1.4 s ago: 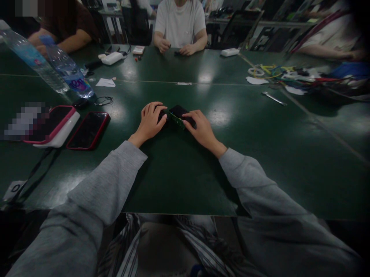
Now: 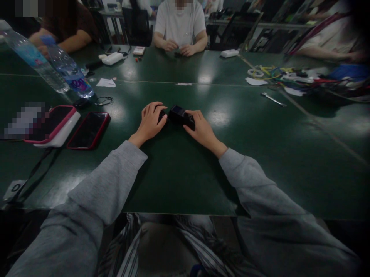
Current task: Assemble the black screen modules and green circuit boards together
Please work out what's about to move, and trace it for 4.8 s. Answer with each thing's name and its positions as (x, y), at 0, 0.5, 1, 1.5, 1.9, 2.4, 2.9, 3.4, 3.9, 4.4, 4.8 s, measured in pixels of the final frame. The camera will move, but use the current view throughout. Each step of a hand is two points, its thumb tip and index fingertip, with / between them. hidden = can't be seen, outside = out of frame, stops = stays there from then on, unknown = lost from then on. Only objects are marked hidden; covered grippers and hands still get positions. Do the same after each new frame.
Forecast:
black screen module casing: (182, 116) (186, 106) (192, 105) (194, 104) (195, 105) (194, 108) (193, 108) (191, 109) (190, 111) stops
right hand: (186, 126)/(185, 112) (188, 119)/(192, 104) (193, 116)/(198, 102) (194, 114)/(201, 102) (194, 114)/(202, 102) (194, 115)/(200, 104) (193, 115)/(199, 104) (191, 116)/(197, 106) (190, 117)/(194, 111) (191, 116)/(193, 113) (193, 115)/(195, 113)

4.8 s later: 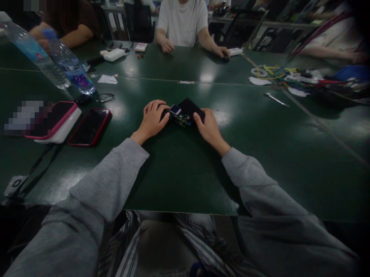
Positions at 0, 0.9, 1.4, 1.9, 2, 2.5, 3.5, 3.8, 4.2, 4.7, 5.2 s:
black screen module casing: (191, 110) (191, 110) (191, 110) (191, 111) (191, 110) (191, 110) (193, 111) (193, 111) (197, 109) (200, 110) (235, 110)
right hand: (196, 114)/(197, 111) (195, 114)/(196, 112) (195, 114)/(196, 112) (195, 114)/(196, 112) (195, 114)/(196, 112) (195, 114)/(196, 112) (191, 117)/(196, 105) (196, 113)/(197, 109) (208, 106)/(205, 109) (201, 115)/(206, 104) (234, 106)/(244, 102)

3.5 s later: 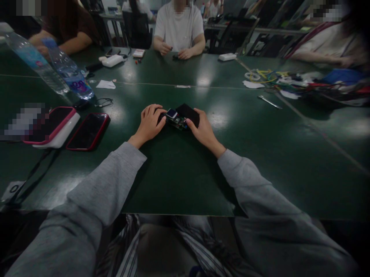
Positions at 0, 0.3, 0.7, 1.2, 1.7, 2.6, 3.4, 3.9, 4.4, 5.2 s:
black screen module casing: (188, 115) (189, 115) (193, 112) (196, 113) (230, 113) (233, 113) stops
green circuit board: (176, 119) (176, 119) (176, 119) (176, 119) (176, 119) (184, 117) (193, 116) (200, 114) (203, 112) (241, 104)
left hand: (165, 117)/(166, 113) (165, 118)/(166, 113) (164, 118)/(166, 113) (164, 118)/(166, 113) (161, 111)/(162, 108) (153, 109)/(152, 104) stops
right hand: (187, 120)/(192, 109) (192, 117)/(193, 112) (204, 110)/(201, 112) (197, 118)/(202, 107) (228, 109)/(238, 105) (189, 122)/(188, 115) (196, 117)/(197, 112) (202, 112)/(205, 109) (204, 116)/(205, 107) (241, 108)/(245, 102)

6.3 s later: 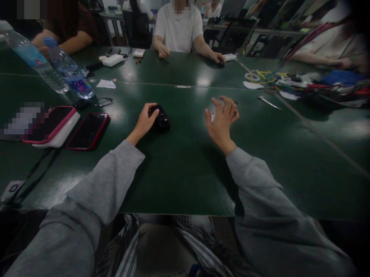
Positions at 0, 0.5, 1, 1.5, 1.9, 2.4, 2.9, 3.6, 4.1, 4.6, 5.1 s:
black screen module casing: (229, 111) (228, 111) (228, 111) (228, 111) (228, 111) (228, 111) (228, 111) (228, 111) (227, 111) (220, 113) (218, 113)
green circuit board: (231, 107) (230, 107) (230, 107) (230, 107) (230, 107) (230, 107) (230, 107) (230, 107) (229, 107) (220, 110) (219, 109)
black screen module casing: (160, 118) (166, 122) (172, 123) (177, 111) (189, 115) stops
left hand: (158, 110)/(157, 105) (162, 110)/(165, 109) (164, 113)/(166, 110) (161, 109)/(164, 111) (166, 116)/(166, 113) stops
right hand: (206, 112)/(211, 100) (168, 141)/(164, 125) (176, 133)/(174, 119) (182, 125)/(185, 111) (191, 120)/(194, 111) (189, 122)/(191, 114) (200, 114)/(207, 107) (209, 118)/(211, 113) (219, 114)/(223, 107) (212, 112)/(215, 112) (211, 111)/(225, 102)

